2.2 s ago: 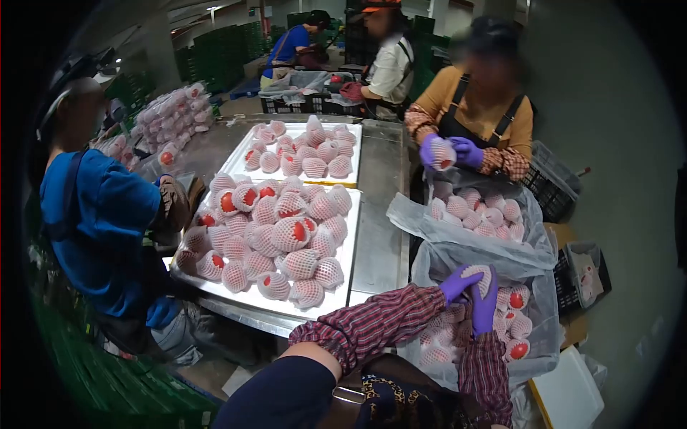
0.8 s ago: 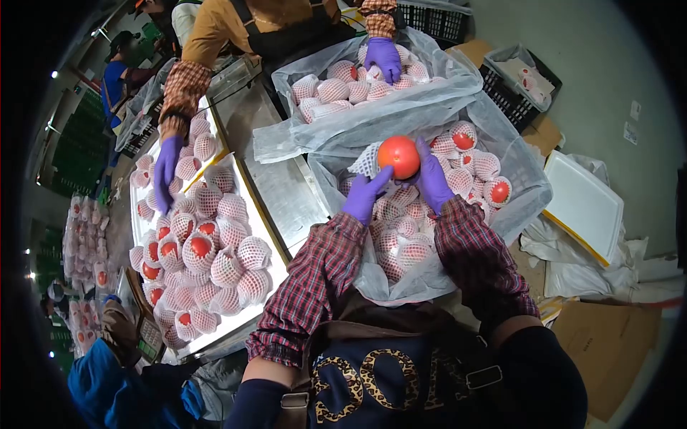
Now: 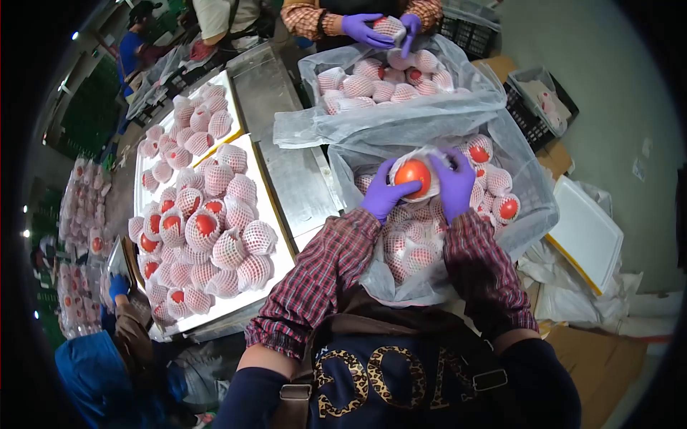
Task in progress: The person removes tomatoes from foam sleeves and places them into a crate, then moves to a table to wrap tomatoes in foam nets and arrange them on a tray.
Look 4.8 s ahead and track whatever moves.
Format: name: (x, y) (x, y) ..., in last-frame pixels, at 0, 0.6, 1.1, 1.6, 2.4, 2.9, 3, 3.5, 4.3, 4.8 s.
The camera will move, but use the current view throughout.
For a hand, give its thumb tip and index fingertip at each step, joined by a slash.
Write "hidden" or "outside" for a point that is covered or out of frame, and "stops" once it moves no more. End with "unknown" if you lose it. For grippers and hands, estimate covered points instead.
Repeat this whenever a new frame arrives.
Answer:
red tomato: (412, 178) (172, 211) (150, 267) hidden hidden hidden hidden hidden hidden hidden
white foam net sleeve: (421, 172) (171, 205) (148, 266) hidden hidden hidden hidden hidden hidden hidden
red tomato: hidden hidden hidden (389, 153) (394, 176) (398, 162) (400, 161) (399, 162) (401, 155) (421, 155)
white foam net sleeve: hidden hidden hidden (390, 156) (394, 176) (413, 163) (417, 160) (391, 187) (402, 179) (381, 156)
left hand: (417, 182)/(409, 163) (182, 214)/(160, 210) (159, 268)/(153, 277) (303, 183)/(321, 176) (370, 152)/(397, 160) (391, 160)/(398, 159) (386, 158)/(398, 156) (377, 155)/(391, 160) (393, 159)/(399, 151) (392, 183)/(380, 153)
right hand: (432, 160)/(435, 149) (391, 258)/(389, 239) (391, 243)/(386, 228) (403, 163)/(403, 138) (405, 198)/(391, 154) (430, 144)/(415, 149) (431, 142)/(416, 144) (401, 185)/(404, 141) (417, 152)/(423, 135) (438, 140)/(421, 143)

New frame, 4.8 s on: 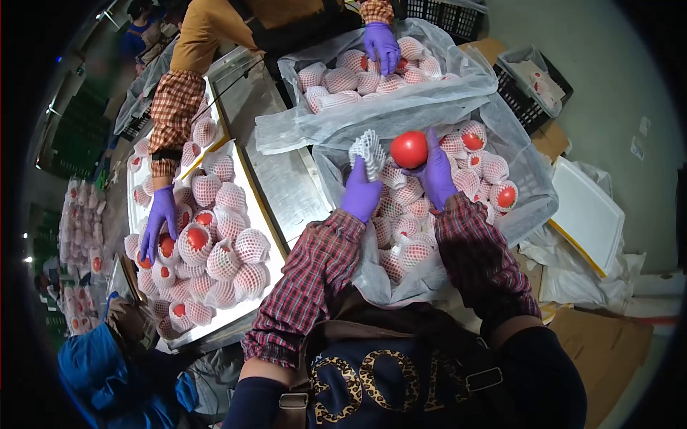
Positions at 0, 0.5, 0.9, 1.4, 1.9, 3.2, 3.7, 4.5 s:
red tomato: (409, 149) (385, 170) (362, 159) (153, 297) hidden hidden hidden hidden
white foam net sleeve: (367, 153) (395, 180) (369, 157) (151, 293) hidden hidden hidden hidden
red tomato: hidden hidden hidden hidden hidden (377, 156) (396, 153) (387, 166)
white foam net sleeve: hidden hidden hidden hidden hidden (365, 177) (358, 155) (362, 162)
left hand: (381, 181)/(366, 150) (377, 170)/(389, 153) (364, 167)/(347, 142) (156, 297)/(143, 306) (188, 246)/(189, 234) (350, 154)/(369, 150) (389, 172)/(377, 154) (394, 182)/(373, 160)
right hand: (426, 132)/(409, 137) (394, 173)/(385, 169) (420, 139)/(409, 134) (391, 260)/(392, 250) (393, 218)/(390, 180) (394, 166)/(394, 131) (414, 135)/(389, 147) (402, 147)/(393, 149)

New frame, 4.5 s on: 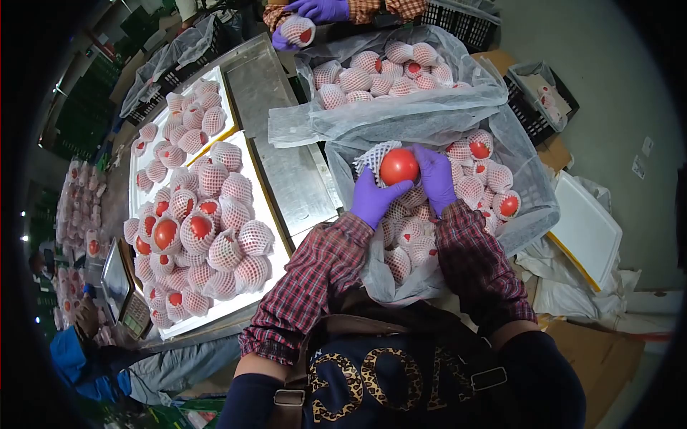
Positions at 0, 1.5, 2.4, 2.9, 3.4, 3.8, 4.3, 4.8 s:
red tomato: (399, 167) (175, 288) stops
white foam net sleeve: (375, 161) (174, 286) stops
large red tomato: hidden hidden (362, 182) (341, 192) (353, 200) (359, 209) (439, 205) (393, 220)
white foam net sleeve: hidden hidden (362, 182) (341, 192) (372, 186) (390, 212) (375, 210) (355, 212)
left hand: (406, 183)/(386, 160) (182, 287)/(166, 292) (335, 189)/(345, 171) (320, 175)/(356, 176) (344, 197)/(353, 174) (331, 187)/(362, 185) (411, 239)/(392, 211) (400, 246)/(380, 209)
right hand: (415, 149)/(406, 151) (381, 239)/(383, 233) (354, 204)/(381, 143) (347, 219)/(355, 169) (386, 179)/(385, 170) (420, 193)/(428, 167) (470, 186)/(430, 190) (427, 209)/(407, 189)

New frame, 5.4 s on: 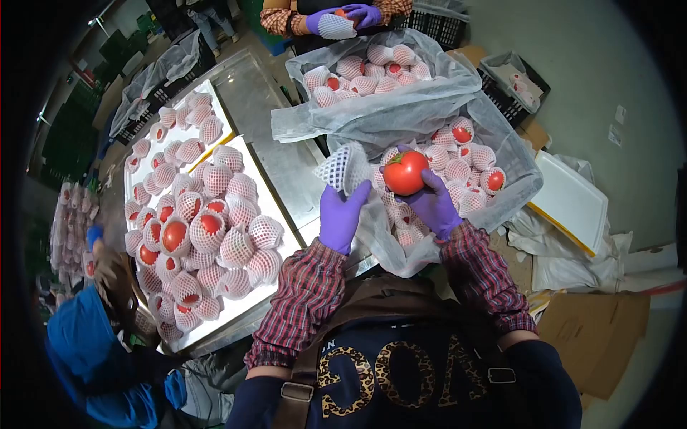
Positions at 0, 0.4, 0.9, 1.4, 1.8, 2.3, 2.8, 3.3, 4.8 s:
large red tomato: (406, 173) (369, 175) (363, 179) (366, 181) (362, 171) (354, 173) (347, 174) (357, 180) hidden
white foam net sleeve: (343, 169) (345, 166) (338, 171) (339, 173) (333, 168) (330, 162) (368, 182) (372, 197) hidden
left hand: (371, 186)/(359, 168) (383, 200)/(361, 163) (371, 201)/(353, 165) (376, 202)/(360, 168) (369, 191)/(347, 154) (359, 182)/(349, 159) (323, 166)/(351, 160) (329, 174)/(356, 166) (352, 153)/(358, 151)
right hand: (425, 170)/(402, 152) (384, 171)/(377, 150) (379, 158)/(369, 153) (385, 162)/(372, 154) (349, 182)/(363, 148) (378, 149)/(365, 153) (364, 157)/(350, 164) (365, 183)/(360, 168) (389, 161)/(394, 132)

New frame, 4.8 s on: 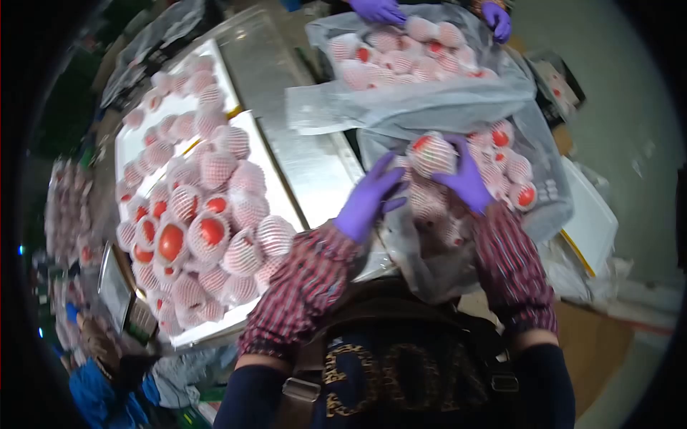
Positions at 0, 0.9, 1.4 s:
tomato in white foam net: (432, 156) (434, 162) (428, 169)
tomato in white foam net: hidden (285, 81) (227, 143)
left hand: (397, 171)/(399, 160) (299, 88)/(288, 71) (252, 146)/(208, 124)

